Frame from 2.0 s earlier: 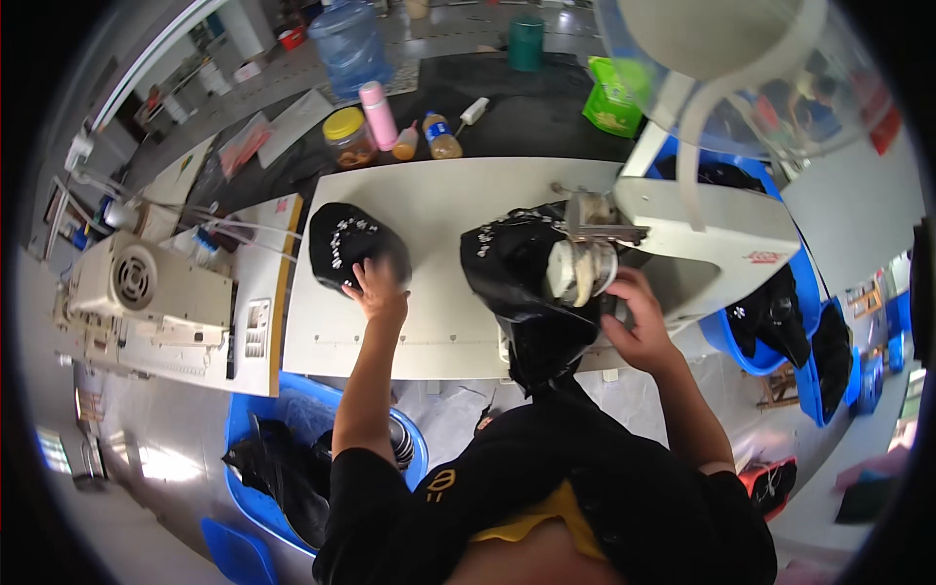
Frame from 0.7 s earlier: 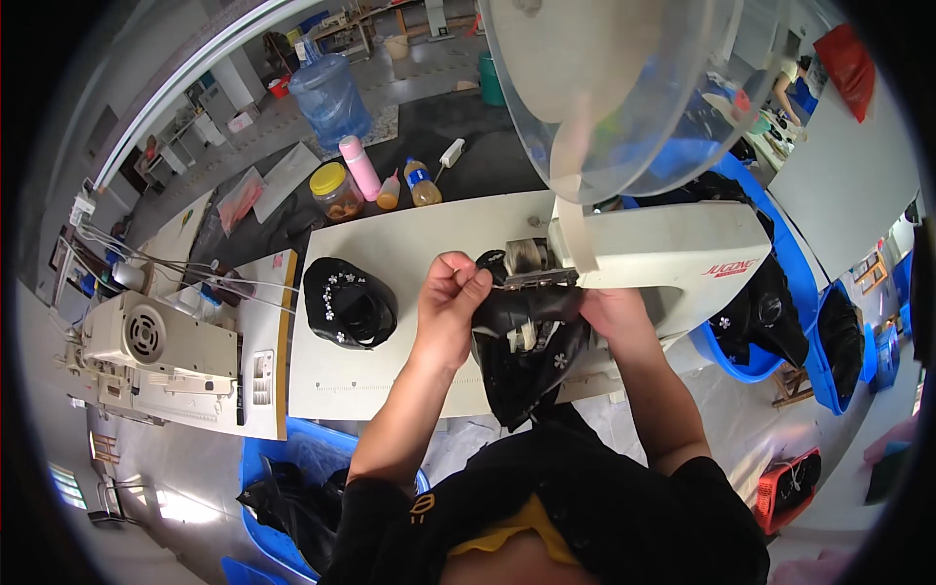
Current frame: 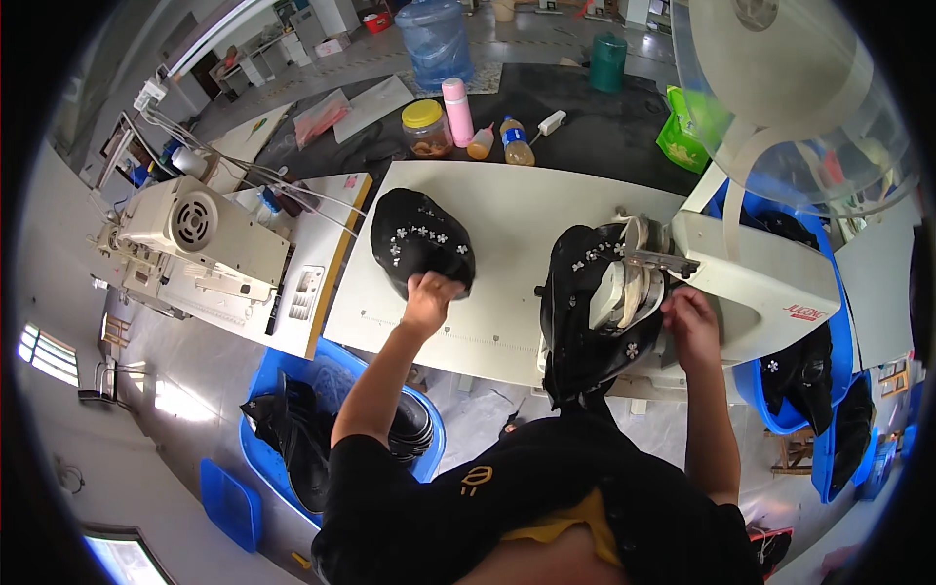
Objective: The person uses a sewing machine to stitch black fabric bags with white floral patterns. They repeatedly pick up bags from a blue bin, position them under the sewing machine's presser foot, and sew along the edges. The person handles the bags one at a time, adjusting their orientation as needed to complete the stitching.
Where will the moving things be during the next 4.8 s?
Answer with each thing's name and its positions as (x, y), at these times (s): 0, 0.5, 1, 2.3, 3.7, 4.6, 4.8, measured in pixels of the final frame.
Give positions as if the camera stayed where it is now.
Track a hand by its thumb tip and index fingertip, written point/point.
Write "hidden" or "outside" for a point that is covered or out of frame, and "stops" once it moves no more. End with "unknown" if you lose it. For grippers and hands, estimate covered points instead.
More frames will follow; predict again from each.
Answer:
black floral shoe upper: (582, 314) (582, 316) (574, 312) (556, 295) (631, 319) (435, 213) (432, 188)
left hand: (447, 289)/(458, 287) (471, 289)/(451, 259) (460, 282)/(439, 249) (605, 396)/(619, 337) (589, 234)/(594, 245) (423, 115)/(417, 123) (436, 159)/(425, 166)
right hand: (678, 297)/(675, 291) (652, 341)/(652, 334) (645, 358)/(648, 349) (626, 381)/(639, 365) (672, 262)/(666, 239) (677, 247)/(675, 231) (678, 258)/(683, 240)

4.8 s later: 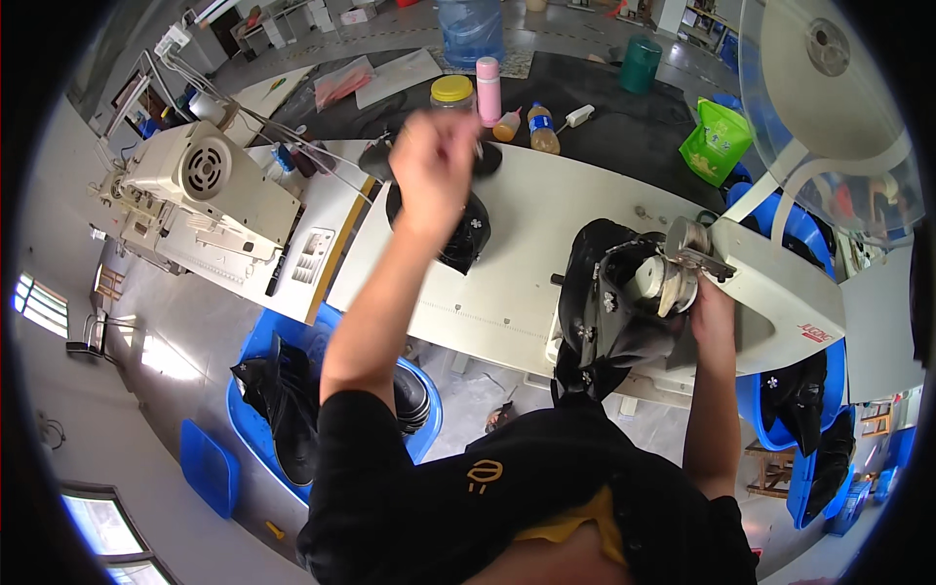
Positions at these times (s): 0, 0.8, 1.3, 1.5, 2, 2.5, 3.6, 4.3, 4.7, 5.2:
black floral shoe upper: (475, 158) (441, 222) (444, 223) (446, 221) (437, 216) (465, 209) (465, 209) (465, 209) hidden hidden
black floral shoe upper: (614, 310) (614, 310) (614, 310) (614, 310) (614, 310) (604, 310) (645, 304) (560, 154) (462, 231) (446, 225)
left hand: (477, 130)/(464, 136) (476, 287)/(448, 262) (453, 231)/(422, 210) (439, 221)/(411, 199) (398, 204)/(396, 213) (535, 254)/(531, 229) (634, 253)/(619, 243) (585, 124)/(574, 116) (508, 302)/(504, 294) (460, 286)/(460, 263)
right hand: (695, 263)/(701, 246) (690, 281)/(694, 262) (689, 289)/(692, 268) (689, 293)/(693, 271) (687, 298)/(693, 278) (646, 353)/(664, 325) (699, 293)/(694, 271) (692, 261)/(689, 250) (685, 302)/(681, 299) (676, 319)/(674, 316)

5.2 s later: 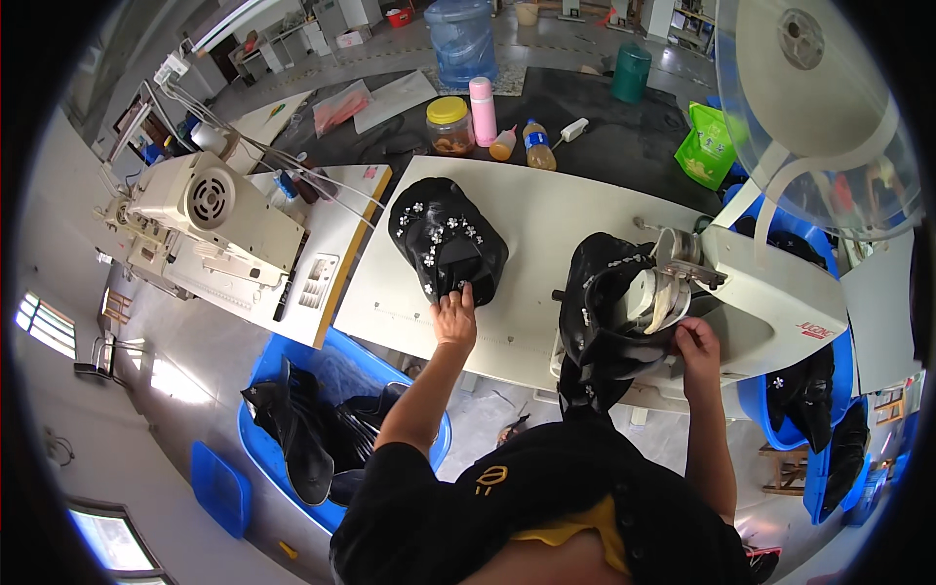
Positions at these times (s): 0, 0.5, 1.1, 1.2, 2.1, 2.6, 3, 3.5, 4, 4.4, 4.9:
black floral shoe upper: (450, 246) (451, 239) (386, 183) (407, 221) (494, 234) (494, 234) (494, 234) hidden hidden hidden hidden
black floral shoe upper: (607, 314) (604, 310) (603, 316) (602, 314) (620, 340) (673, 324) (636, 229) (446, 250) (453, 242) (499, 249) (499, 249)
black floral shoe upper: hidden hidden hidden hidden hidden hidden (626, 344) (606, 315) (609, 334) (632, 361) (665, 363)
left hand: (466, 305)/(466, 282) (488, 298)/(482, 284) (436, 214)/(416, 205) (470, 267)/(451, 250) (569, 319)/(598, 312) (627, 277)/(625, 255) (641, 196)/(635, 195) (472, 315)/(470, 304) (479, 309)/(466, 269) (586, 366)/(606, 355) (614, 345)/(616, 335)
right hand: (679, 328)/(677, 325) (678, 332)/(676, 332) (681, 332)/(679, 332) (679, 331)/(677, 332) (628, 370)/(642, 344) (703, 307)/(704, 283) (711, 236)/(696, 218) (694, 313)/(690, 307) (612, 391)/(624, 365) (641, 382)/(649, 369) (661, 372)/(678, 360)

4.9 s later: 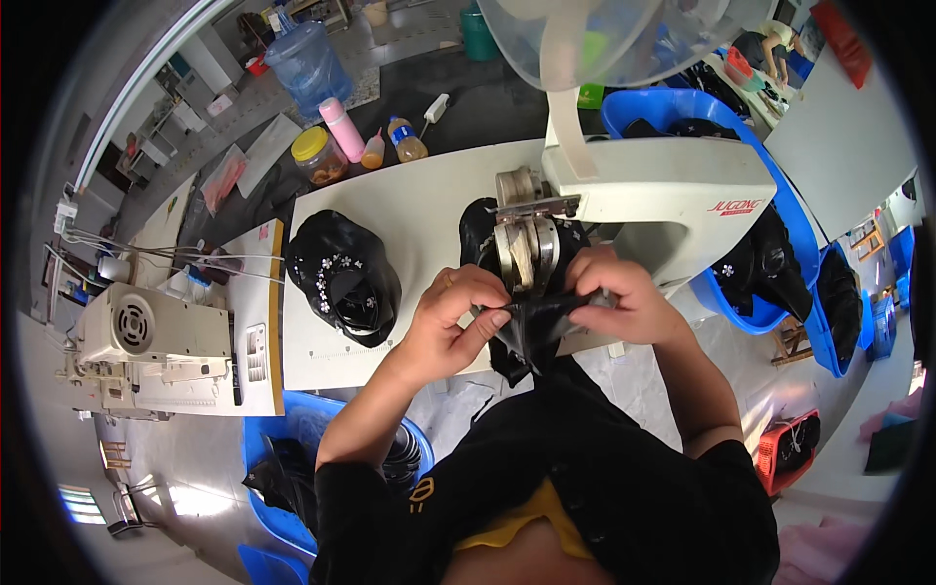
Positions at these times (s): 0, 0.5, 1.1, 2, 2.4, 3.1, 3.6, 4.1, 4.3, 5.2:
black floral shoe upper: (538, 322) (544, 283) (479, 190) (351, 304) (334, 273) (338, 268) (338, 268) (338, 268) (338, 268) hidden
black floral shoe upper: hidden hidden (524, 306) (489, 280) (483, 282) (536, 318) (535, 266) (467, 196) (425, 175) (345, 272)
black floral shoe upper: hidden hidden hidden hidden hidden hidden hidden (491, 306) (491, 306) (482, 289)
left hand: (506, 313)/(500, 304) (498, 271)/(484, 232) (490, 153)/(483, 162) (415, 350)/(401, 332) (390, 321)/(369, 288) (512, 324)/(503, 312) (485, 225)/(457, 220) (477, 171)/(474, 166) (431, 213)/(420, 178) (405, 318)/(384, 296)
right hand: (571, 320)/(583, 301) (587, 256)/(582, 222) (584, 149)/(569, 141) (588, 234)/(581, 221) (559, 284)/(562, 274) (570, 316)/(577, 301) (586, 225)/(580, 201) (584, 158)/(567, 148) (598, 192)/(588, 176) (576, 299)/(575, 295)

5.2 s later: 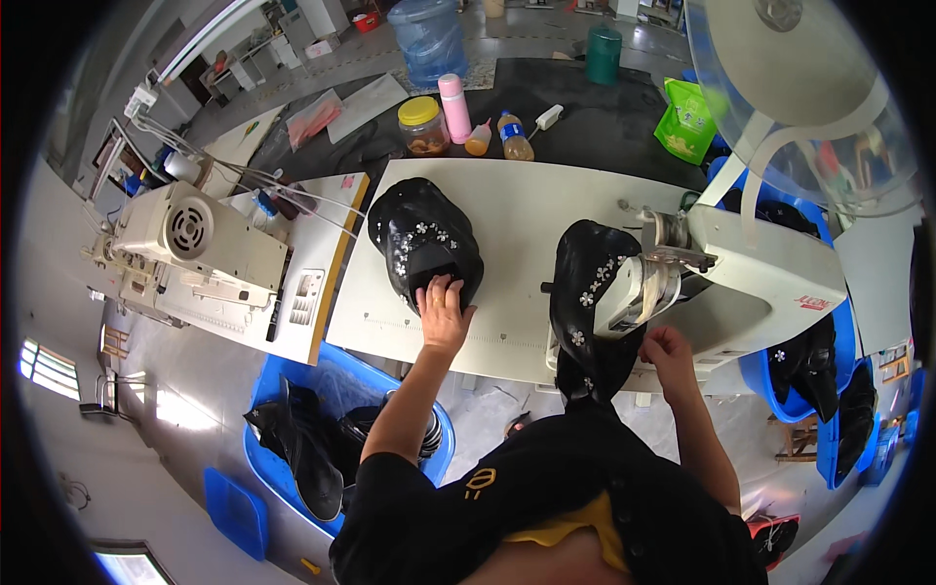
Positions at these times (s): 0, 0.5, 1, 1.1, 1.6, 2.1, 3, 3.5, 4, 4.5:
black floral shoe upper: (588, 307) (593, 321) (609, 360) (609, 361) (620, 358) (619, 356) (636, 355) (642, 321) (593, 245) (457, 208)
left hand: (473, 308)/(461, 281) (519, 312)/(520, 296) (579, 390)/(585, 388) (581, 389)/(585, 388) (595, 382)/(591, 373) (588, 385)/(598, 378) (610, 355)/(609, 335) (612, 303)/(607, 277) (604, 205)/(603, 186) (485, 265)/(505, 254)
right hand: (646, 340)/(646, 337) (611, 399)/(614, 369) (624, 396)/(623, 383) (621, 395)/(621, 384) (661, 369)/(674, 363) (637, 377)/(639, 371) (658, 357)/(665, 333) (688, 293)/(684, 283) (689, 218)/(677, 203) (696, 237)/(685, 225)

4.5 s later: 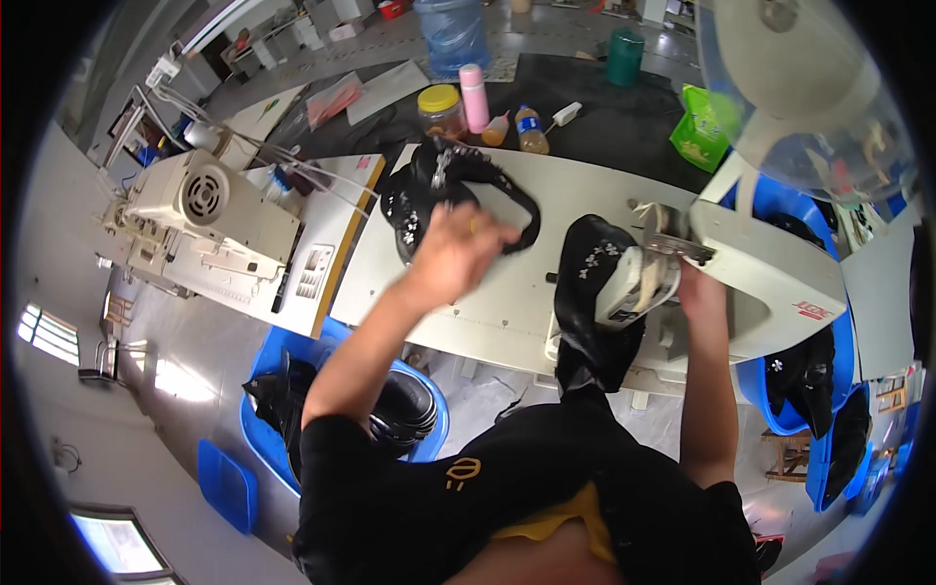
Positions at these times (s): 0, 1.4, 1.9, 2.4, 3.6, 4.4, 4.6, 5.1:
black floral shoe upper: (465, 193) (443, 227) (443, 227) (443, 227) hidden hidden hidden hidden
black floral shoe upper: (592, 300) (619, 346) (655, 311) (641, 273) (444, 248) (465, 242) stops
black floral shoe upper: hidden hidden hidden (604, 323) (604, 323) (618, 331) (628, 336) (714, 349)
left hand: (488, 248)/(508, 239) (611, 353)/(614, 338) (618, 289)/(594, 269) (622, 225)/(618, 218) (498, 315)/(491, 306) (578, 382)/(594, 369) (580, 384)/(590, 371) (610, 355)/(607, 338)
right hand: (698, 236)/(688, 224) (648, 357)/(660, 341) (684, 288)/(672, 283) (686, 263)/(680, 239) (671, 311)/(667, 314) (618, 376)/(622, 363) (618, 380)/(622, 364) (639, 365)/(654, 335)

